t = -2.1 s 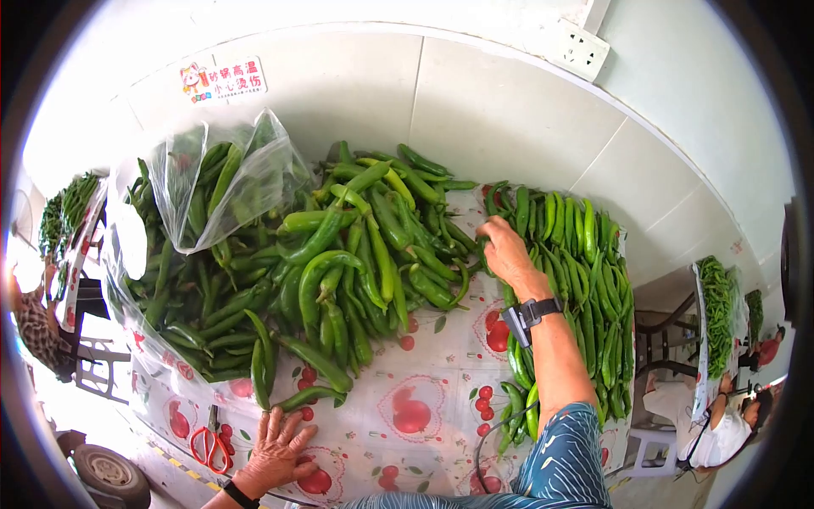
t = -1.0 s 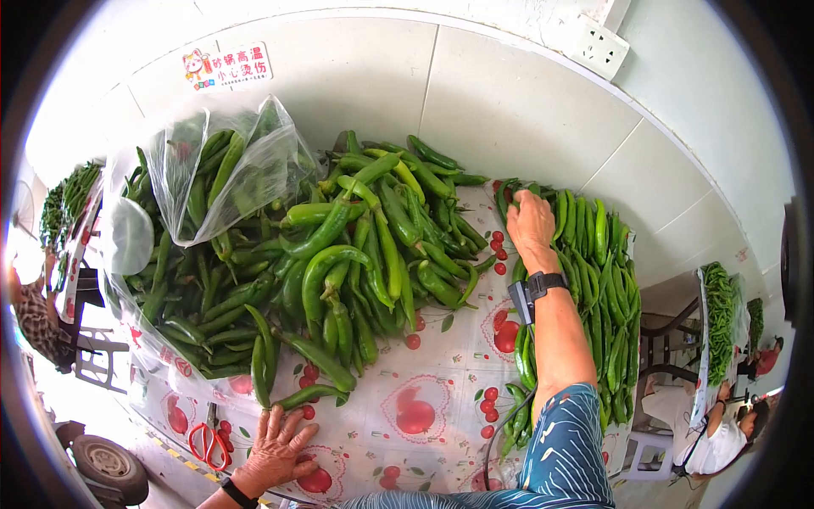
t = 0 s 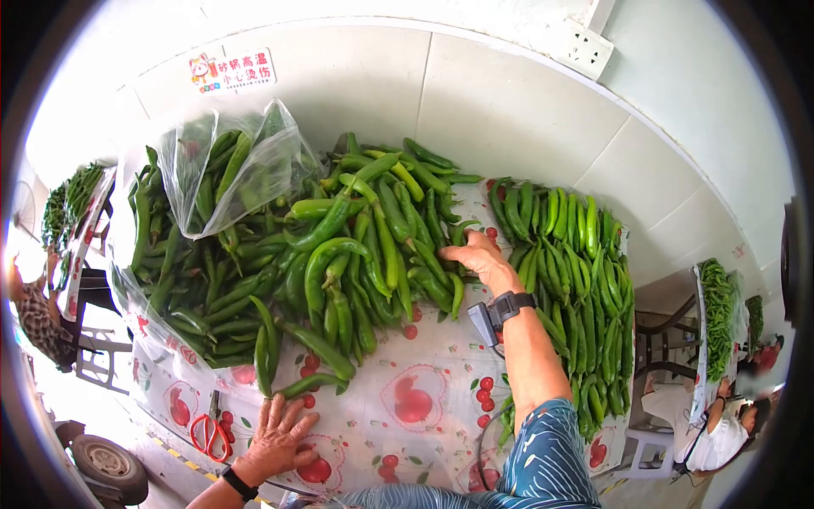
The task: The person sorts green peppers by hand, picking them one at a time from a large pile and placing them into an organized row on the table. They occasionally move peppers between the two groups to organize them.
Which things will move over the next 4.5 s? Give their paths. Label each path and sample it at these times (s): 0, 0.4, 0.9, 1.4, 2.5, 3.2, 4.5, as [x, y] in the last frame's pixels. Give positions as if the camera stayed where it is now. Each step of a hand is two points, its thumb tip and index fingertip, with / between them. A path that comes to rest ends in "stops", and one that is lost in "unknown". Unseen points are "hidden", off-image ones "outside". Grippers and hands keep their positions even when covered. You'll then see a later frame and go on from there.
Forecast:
stubby green pepper: hidden hidden [462, 291] [462, 291] [462, 291] [458, 262] hidden
right hand: [441, 252]/[455, 242] [444, 283]/[461, 280] [430, 338]/[453, 340] [403, 379]/[412, 379] [317, 388]/[331, 375] [444, 293]/[452, 271] [494, 232]/[499, 224]

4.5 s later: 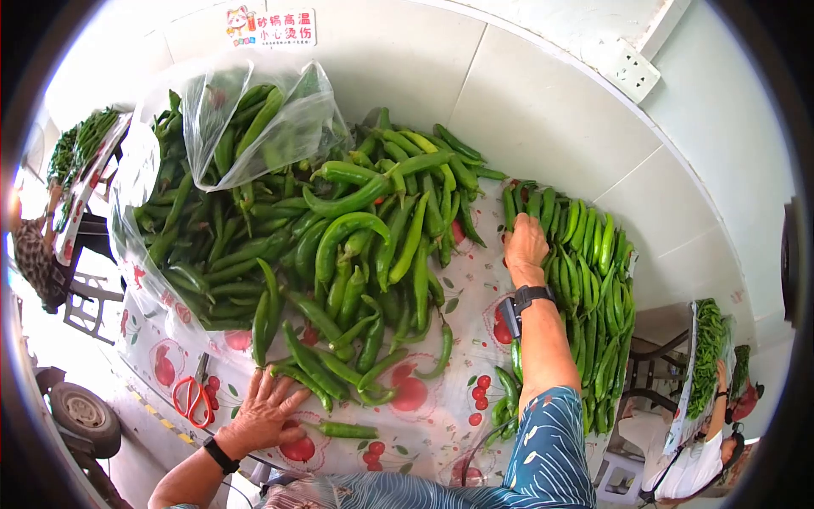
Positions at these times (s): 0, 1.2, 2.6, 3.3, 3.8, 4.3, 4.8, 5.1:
slender light green pepper: [303, 384] [303, 384] [303, 384] [315, 423] [309, 409] stops
curved light green pepper: [375, 398] [375, 398] [375, 398] [375, 398] [394, 415] [479, 411] [496, 405] [490, 398]
left hand: [302, 434]/[306, 391] [302, 431]/[311, 401] [364, 422]/[384, 414] [317, 452]/[335, 437] [324, 470]/[339, 444] [322, 461]/[341, 441] stops
right hand: [513, 231]/[519, 225] [418, 458]/[417, 433] [412, 496]/[409, 480] [409, 460]/[415, 442] [410, 420]/[411, 409] [480, 419]/[490, 409] [510, 414]/[519, 404] [500, 418]/[515, 401]

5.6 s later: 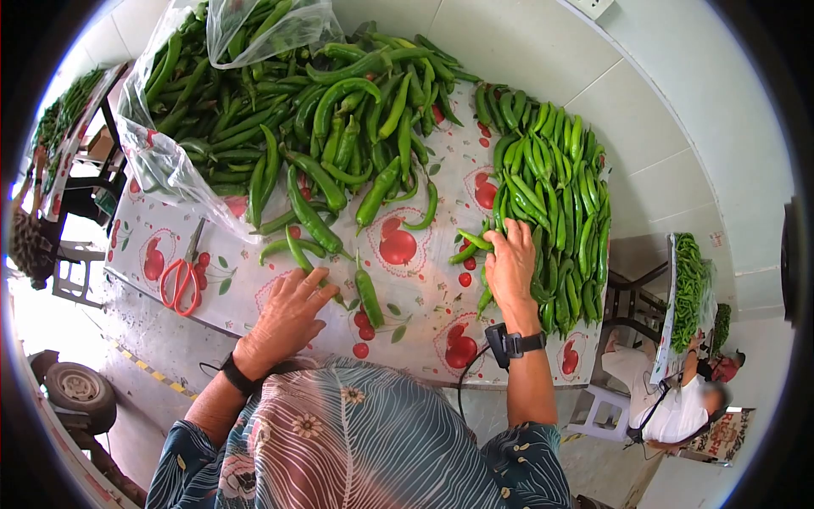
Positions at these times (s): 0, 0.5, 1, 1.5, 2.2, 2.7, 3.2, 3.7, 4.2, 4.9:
short straight green pepper: [369, 296] [369, 296] [369, 296] [380, 294] [390, 307] [490, 210] [490, 188] [480, 184] [467, 180] [467, 180]
slender light green pepper: [301, 256] [301, 256] [303, 258] [363, 283] [364, 321] [353, 311] [353, 311] [353, 311] [360, 311] [490, 202]
curved light green pepper: [477, 241] [482, 246] [487, 251] [492, 256] stops
left hand: [315, 327]/[335, 287] [315, 329]/[335, 288] [316, 325]/[331, 291] [357, 335]/[376, 316] [373, 303]/[393, 290] [496, 214]/[487, 212] [492, 203]/[488, 179] [489, 196]/[490, 176] [355, 312]/[367, 298] [490, 216]/[488, 214]
right hand: [496, 251]/[490, 238] [469, 251]/[468, 243] [454, 261]/[457, 251] [389, 314]/[394, 288] [467, 335]/[469, 324] [494, 351]/[498, 347] [494, 353]/[496, 347] [496, 351]/[499, 346] [501, 346]/[502, 342] [502, 348]/[504, 345]

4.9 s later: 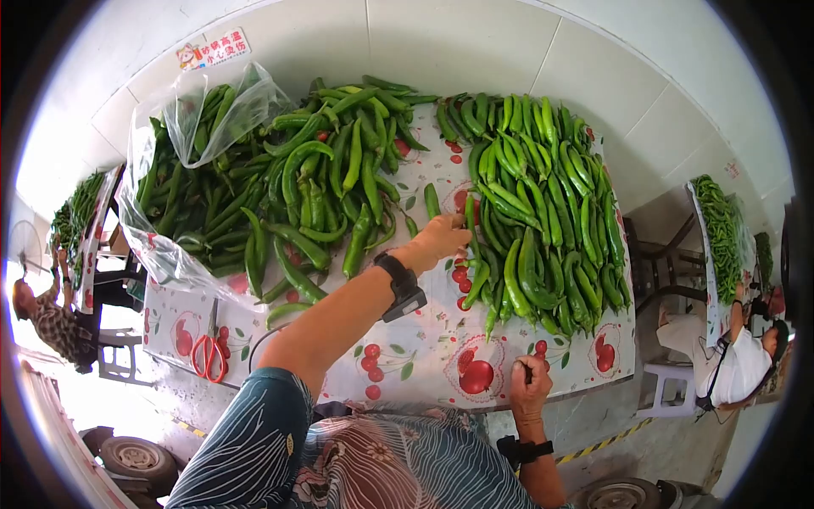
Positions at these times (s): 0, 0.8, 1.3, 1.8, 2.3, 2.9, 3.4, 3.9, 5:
short straight green pepper: [431, 201] [463, 181] [467, 154] [464, 155] [464, 155] [464, 155] [464, 155] hidden hidden
long bright green pepper: [354, 158] [354, 158] [354, 158] [354, 158] [354, 158] [362, 154] [416, 192] [472, 164] [469, 165]
left hand: [472, 233]/[473, 232] [465, 197]/[461, 178] [468, 176]/[468, 161] [371, 207]/[374, 178] [359, 220]/[363, 202] [347, 201]/[361, 176] [395, 208]/[399, 193] [459, 181]/[462, 164] [379, 188]/[370, 170]

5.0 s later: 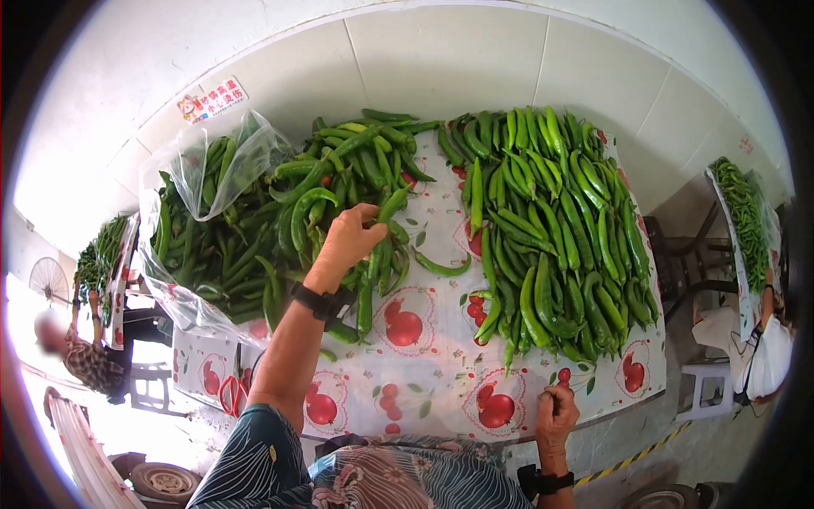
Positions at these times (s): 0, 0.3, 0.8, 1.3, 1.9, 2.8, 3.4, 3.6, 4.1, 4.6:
thin curved green pepper: [440, 268] [440, 268] [440, 268] [440, 268] [395, 260] [438, 249] [440, 297] [437, 292] [440, 287] [501, 262]
long green pepper: [384, 219] [443, 226] [486, 215] stops
left hand: [383, 230]/[374, 211] [440, 222]/[436, 214] [472, 215]/[476, 206] [415, 272]/[425, 264] [382, 282]/[381, 264] [421, 285]/[418, 279] [409, 302]/[415, 293] [407, 300]/[413, 293] [421, 305]/[422, 290] [493, 277]/[492, 263]

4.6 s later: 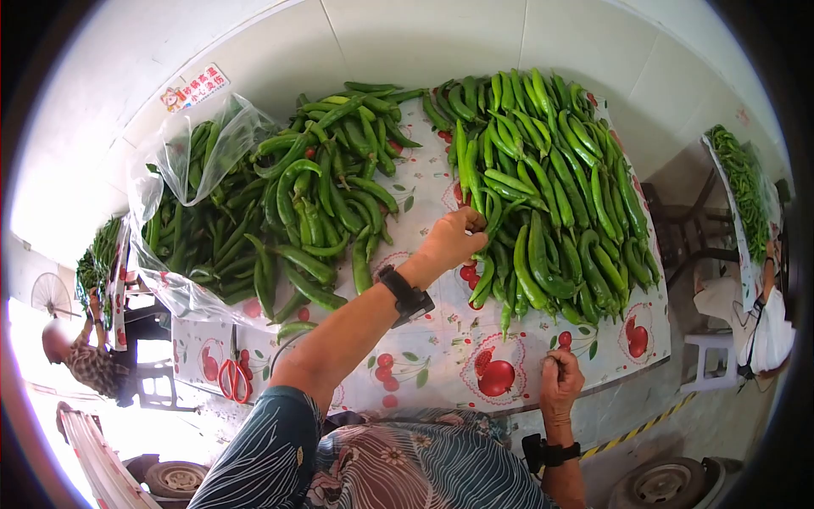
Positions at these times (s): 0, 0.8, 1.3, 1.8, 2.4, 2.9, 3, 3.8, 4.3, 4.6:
slightly bent green pepper: [295, 327] [295, 327] [295, 327] [295, 327] [295, 327] [295, 327] [306, 328] [320, 330] [326, 335] [330, 339]
left hand: [484, 237]/[483, 224] [441, 269]/[444, 248] [364, 340]/[365, 312] [380, 362]/[376, 332] [384, 363]/[377, 331] [320, 366]/[315, 333] [305, 363]/[295, 330] [308, 353]/[298, 342] [313, 361]/[303, 346] [321, 374]/[308, 348]

